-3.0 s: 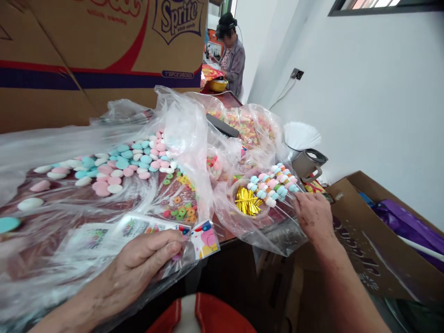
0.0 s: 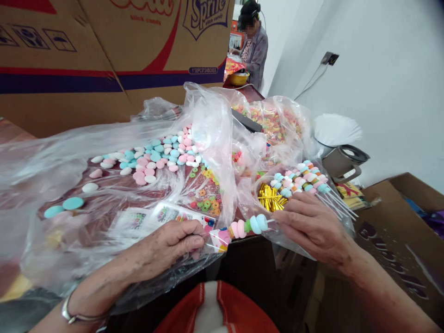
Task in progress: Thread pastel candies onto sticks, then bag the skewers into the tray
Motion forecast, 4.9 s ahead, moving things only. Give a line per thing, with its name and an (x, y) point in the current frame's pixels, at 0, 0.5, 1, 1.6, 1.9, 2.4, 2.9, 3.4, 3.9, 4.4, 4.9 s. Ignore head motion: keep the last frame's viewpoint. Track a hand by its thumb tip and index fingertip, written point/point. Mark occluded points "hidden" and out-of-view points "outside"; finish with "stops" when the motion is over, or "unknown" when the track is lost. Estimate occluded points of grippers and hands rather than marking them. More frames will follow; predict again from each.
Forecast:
pastel candy skewer with green ring: (243, 228) (237, 229) (239, 222) (239, 226) (232, 229) (231, 241) (222, 239) (223, 258) (219, 262) (221, 272) (209, 270)
clear printed candy wrapper: (194, 244) (194, 249) (195, 243) (190, 236) (189, 239) (188, 260) (178, 276) (183, 290) (169, 308) (172, 320) (159, 313)
left hand: (204, 239)/(198, 256) (205, 254)/(194, 260) (202, 248)/(193, 258) (197, 237)/(184, 251) (202, 242)/(192, 253) (205, 260)/(196, 264) (213, 269)/(208, 261) (223, 283)/(215, 273) (223, 314)/(214, 280) (245, 306)/(232, 265) (193, 312)/(198, 282)
right hand: (281, 220)/(270, 222) (275, 219)/(270, 229) (277, 219)/(272, 226) (280, 222)/(272, 228) (273, 223)/(266, 230) (265, 225)/(268, 238) (261, 226)/(260, 238) (251, 243)/(258, 252) (249, 240)/(256, 248) (238, 259)/(247, 270) (243, 250)/(244, 259)

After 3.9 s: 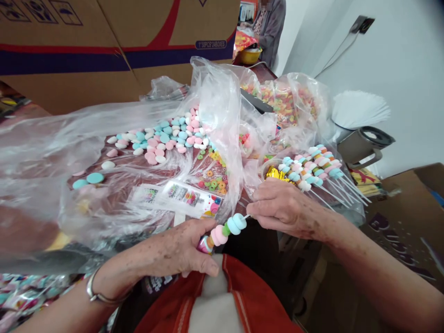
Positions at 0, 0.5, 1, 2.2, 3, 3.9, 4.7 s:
pastel candy skewer with green ring: (223, 232) (224, 241) (214, 238) (210, 237) (197, 242) (188, 256) (186, 251)
clear printed candy wrapper: (179, 265) (182, 274) (170, 267) (180, 266) (178, 254) (184, 258) (183, 253)
left hand: (226, 273)/(218, 248) (245, 270)/(235, 237) (199, 268)/(204, 248) (225, 265)/(217, 238) (210, 265)/(213, 245) (229, 220)/(226, 225) (217, 220)/(213, 235)
right hand: (252, 215)/(258, 222) (241, 231)/(249, 241) (246, 224)/(247, 232) (232, 226)/(235, 237) (232, 226)/(232, 234) (232, 223)/(235, 232) (225, 224)/(230, 232)

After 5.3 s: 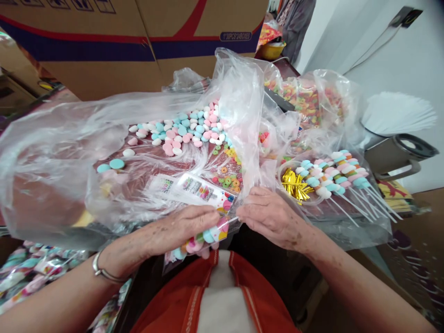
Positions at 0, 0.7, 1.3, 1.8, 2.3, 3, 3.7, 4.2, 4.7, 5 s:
pastel candy skewer with green ring: (198, 242) (208, 239) (213, 244) (213, 244) (210, 228) (216, 236) (217, 225) (208, 241) (214, 226) (213, 221)
clear printed candy wrapper: (196, 244) (207, 240) (213, 245) (212, 245) (210, 230) (216, 236) (215, 229) (205, 245) (212, 228) (211, 223)
left hand: (224, 219)/(216, 237) (220, 209)/(220, 228) (218, 205)/(229, 256) (220, 206)/(228, 260) (215, 193)/(225, 237) (229, 201)/(230, 214) (234, 199)/(224, 204) (230, 213)/(236, 224) (240, 203)/(233, 215) (233, 199)/(228, 212)
right hand: (241, 219)/(240, 226) (249, 206)/(244, 203) (232, 224)/(227, 222) (230, 227)/(221, 221) (245, 200)/(243, 197) (237, 194)/(236, 197) (228, 199)/(233, 198) (230, 212)/(226, 211) (238, 196)/(238, 204) (245, 193)/(241, 193)

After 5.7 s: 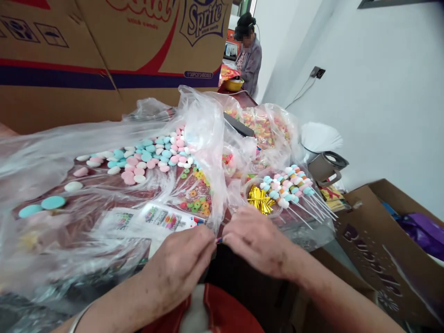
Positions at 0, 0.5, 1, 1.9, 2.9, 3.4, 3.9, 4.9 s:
pastel candy skewer with green ring: (184, 241) (187, 231) (178, 230) (204, 244) (178, 289) (165, 288) (147, 286) hidden
clear printed candy wrapper: (183, 245) (186, 236) (177, 234) (203, 247) (175, 292) (163, 292) (144, 292) hidden
clear printed candy wrapper: (170, 219) (170, 219) (170, 219) (170, 219) (170, 219) (170, 219) (172, 223) (177, 232)
left hand: (211, 244)/(212, 254) (198, 205)/(201, 209) (192, 201)/(191, 203) (221, 216)/(215, 226) (214, 279)/(212, 273) (207, 239)/(210, 229) (65, 200)/(153, 218) unknown
right hand: (232, 228)/(236, 242) (261, 197)/(257, 199) (265, 192)/(259, 193) (241, 196)/(239, 204) (214, 270)/(202, 267) unknown

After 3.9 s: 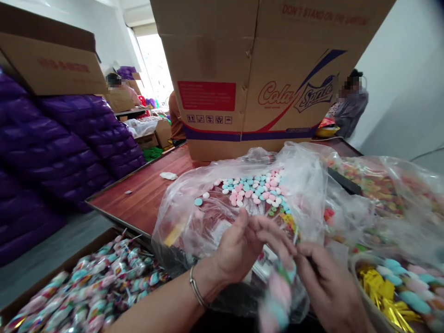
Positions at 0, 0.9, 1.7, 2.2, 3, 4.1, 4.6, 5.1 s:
clear printed candy wrapper: (259, 247) (266, 258) (268, 258) (267, 260) (269, 255) (272, 271) (276, 270) (279, 268)
right hand: (297, 254)/(295, 266) (298, 293)/(290, 284) (295, 289)/(285, 297) (308, 282)/(298, 283) (301, 271)/(302, 256) (319, 273)/(321, 284) outside outside

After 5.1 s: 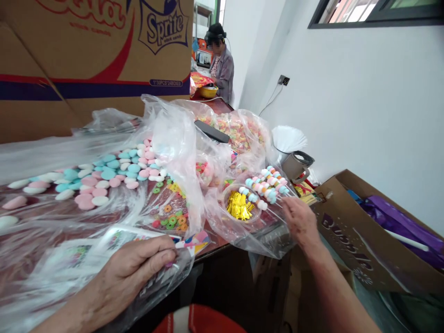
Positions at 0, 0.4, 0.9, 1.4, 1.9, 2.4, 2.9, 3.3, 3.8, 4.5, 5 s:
clear printed candy wrapper: (170, 253) (157, 257) (155, 259) (154, 263) (151, 265) (155, 262) (161, 256) (156, 258) (148, 284) outside (140, 326)
pastel candy skewer with orange rings: (275, 185) (245, 209) (228, 219) (228, 229) (229, 226) (223, 234) (217, 233) (213, 236) (200, 250) (186, 279) (182, 285)
left hand: (175, 253)/(172, 265) (164, 247)/(159, 271) (163, 248)/(153, 276) (168, 250)/(156, 277) (161, 254)/(146, 281) (169, 248)/(150, 281) (171, 250)/(148, 277) (170, 251)/(149, 272) (172, 266)/(170, 274) (187, 299)/(183, 286) (191, 311)/(185, 280)
right hand: (284, 201)/(279, 205) (277, 218)/(267, 212) (265, 218)/(250, 215) (262, 222)/(250, 219) (264, 219)/(252, 216) (260, 222)/(248, 222) (251, 224)/(243, 226) (243, 223)/(237, 229) (234, 230)/(228, 237) (223, 254)/(224, 268) (222, 266)/(222, 283)

